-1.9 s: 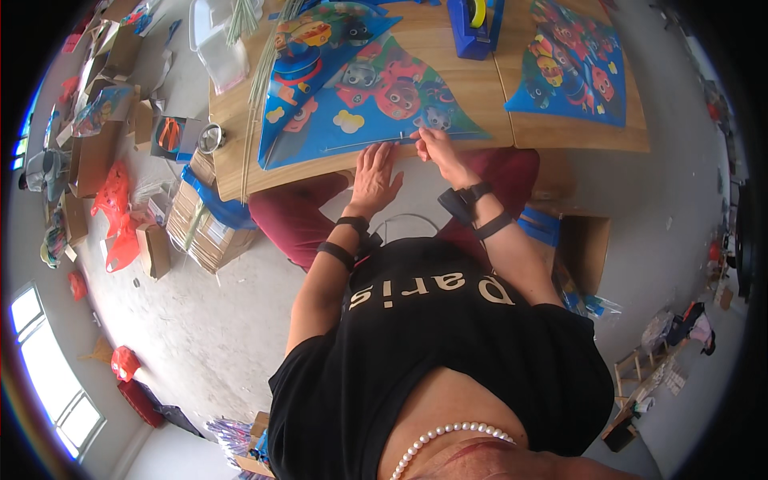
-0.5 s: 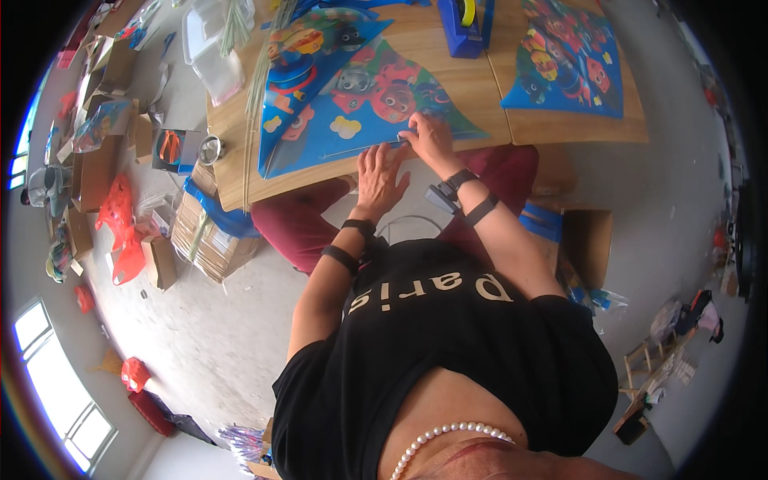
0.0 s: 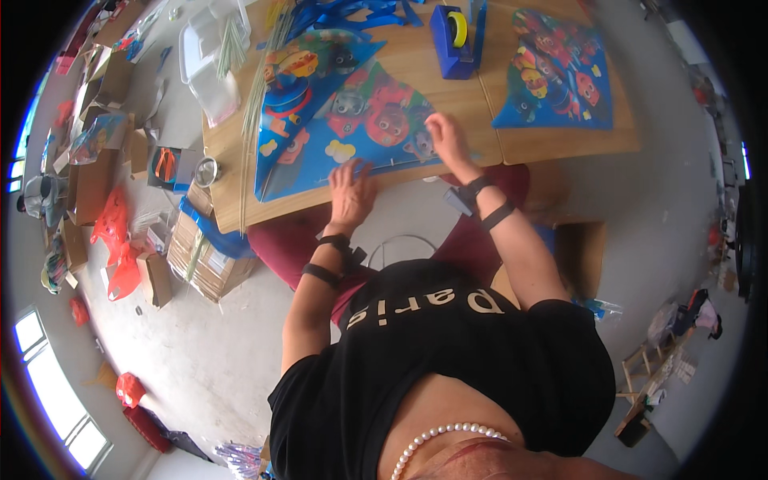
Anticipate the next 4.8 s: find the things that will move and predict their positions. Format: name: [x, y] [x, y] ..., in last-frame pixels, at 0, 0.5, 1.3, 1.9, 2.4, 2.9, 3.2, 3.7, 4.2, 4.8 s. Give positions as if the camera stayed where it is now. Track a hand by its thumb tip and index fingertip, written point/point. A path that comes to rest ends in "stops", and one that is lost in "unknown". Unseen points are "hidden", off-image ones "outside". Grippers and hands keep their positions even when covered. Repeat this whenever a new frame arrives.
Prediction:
left hand: [373, 185]/[369, 163] [366, 176]/[351, 151] [362, 176]/[349, 153] [365, 177]/[352, 152] [368, 175]/[354, 151] [375, 198]/[372, 175] unknown
right hand: [429, 123]/[430, 122] [464, 52]/[467, 55] [456, 54]/[457, 59] [468, 65]/[464, 68] [440, 100]/[438, 104] [404, 153]/[395, 161] [398, 158]/[387, 166] [396, 158]/[386, 165] [391, 164]/[387, 165] [375, 158]/[389, 149]

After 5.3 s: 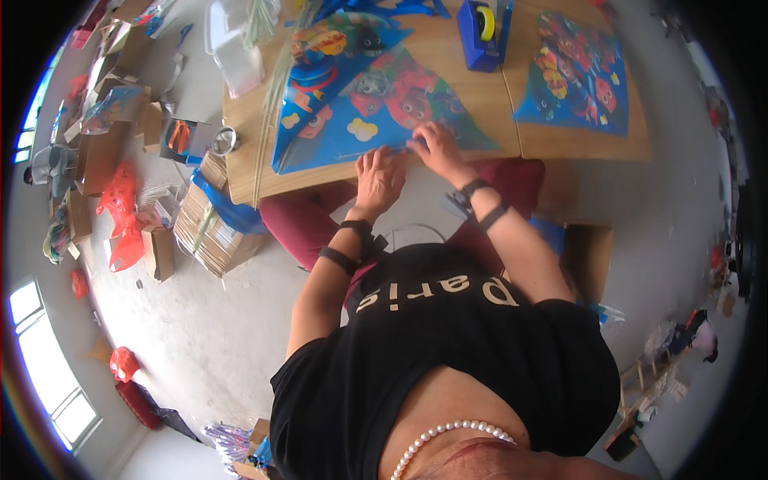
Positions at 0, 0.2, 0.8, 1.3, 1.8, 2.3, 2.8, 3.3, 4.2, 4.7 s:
blue cartoon-print kite: [365, 96] [377, 105] [403, 131] [412, 120] [390, 118] [414, 93] [406, 84] [414, 82] [367, 101] [394, 78]
left hand: [401, 175]/[403, 154] [369, 157]/[371, 140] [341, 174]/[364, 161] [340, 168]/[361, 153] [311, 165]/[318, 158] [268, 44]/[263, 43] [310, 65]/[309, 56] [395, 138]/[395, 108] [392, 144]/[395, 118] [427, 149]/[430, 120]
right hand: [409, 147]/[418, 138] [430, 169]/[433, 162] [489, 184]/[488, 180] [494, 187]/[496, 185] [501, 187]/[502, 178] [577, 54]/[572, 45] [523, 26]/[522, 21] [492, 10]/outside [412, 94]/[420, 90] [470, 88]/[475, 85]

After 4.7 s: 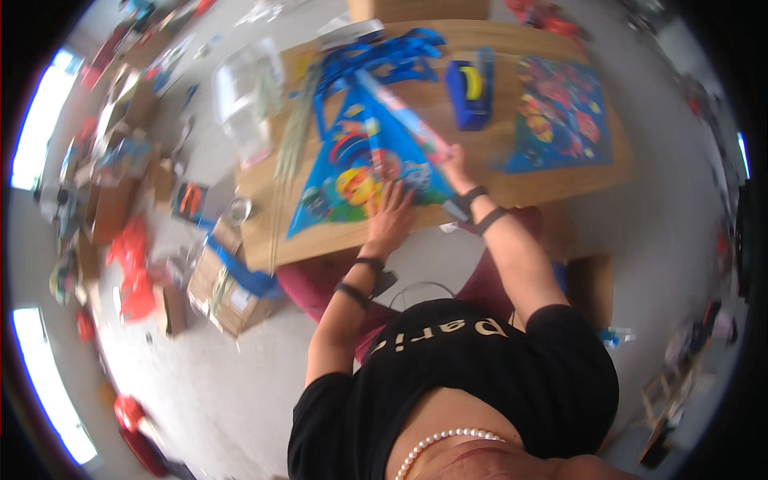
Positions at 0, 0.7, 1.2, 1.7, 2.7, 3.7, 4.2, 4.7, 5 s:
blue cartoon-print kite: [374, 156] [343, 168] [378, 164] [370, 156] [377, 157] [377, 174] stops
blue ribbon strip: [486, 76] [486, 76] [486, 76] [491, 84] [518, 111] [483, 249] [464, 236] [447, 229] [447, 234]
left hand: [412, 218]/[411, 190] [234, 240]/[233, 232] [303, 193]/[303, 183] [459, 134]/[463, 125] [458, 153]/[458, 143] [359, 307]/[367, 302] [418, 244]/[421, 246] [417, 220]/[418, 222] [411, 216]/[405, 216]
right hand: [442, 153]/[446, 149] [435, 169]/[440, 158] [435, 172]/[442, 162] [426, 180]/[433, 170] [423, 170]/[435, 156] [460, 203]/[446, 203] [418, 250]/[410, 265] [427, 254]/[431, 249] [448, 224]/[449, 220]

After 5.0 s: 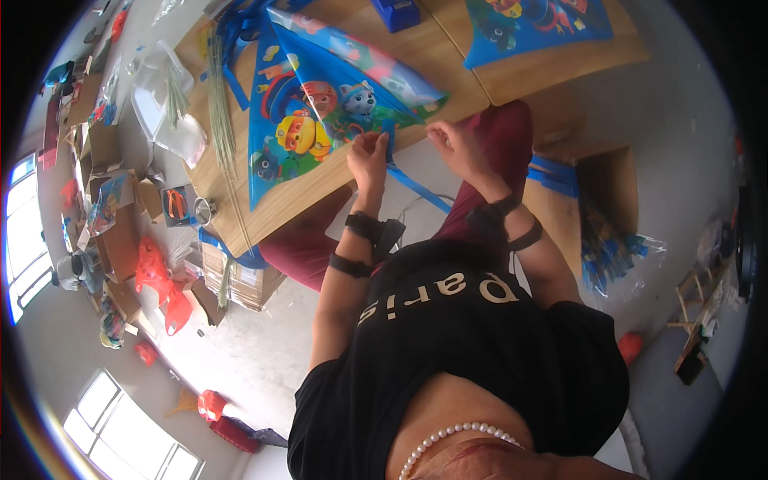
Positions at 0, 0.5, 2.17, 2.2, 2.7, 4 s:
left hand: [384, 135]/[378, 135] [392, 133]/[381, 135] [401, 156]/[397, 128] [401, 156]/[397, 128] [403, 157]/[398, 128] [408, 161]/[400, 128]
right hand: [430, 137]/[431, 130] [415, 113]/[417, 107] [413, 103]/[416, 104] [413, 103]/[416, 104] [403, 112]/[414, 106] [412, 112]/[415, 103]

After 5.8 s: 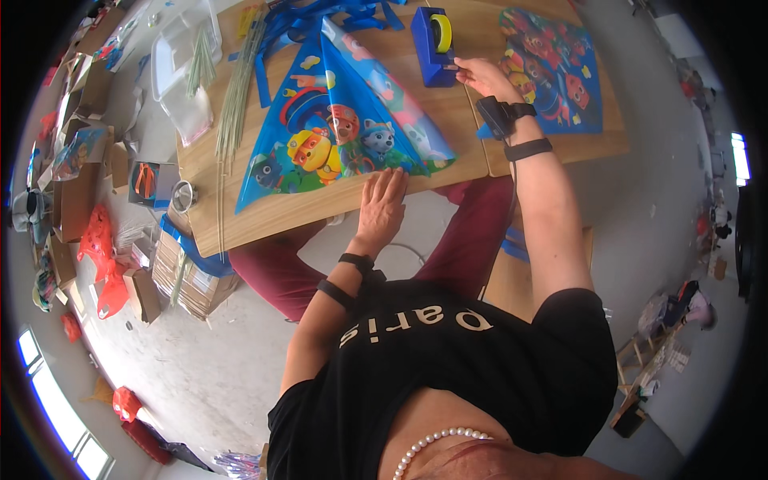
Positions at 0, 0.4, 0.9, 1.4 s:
right hand: [458, 60]/[457, 62] [451, 73]/[451, 76] [442, 96]/[438, 99] [429, 156]/[415, 162]

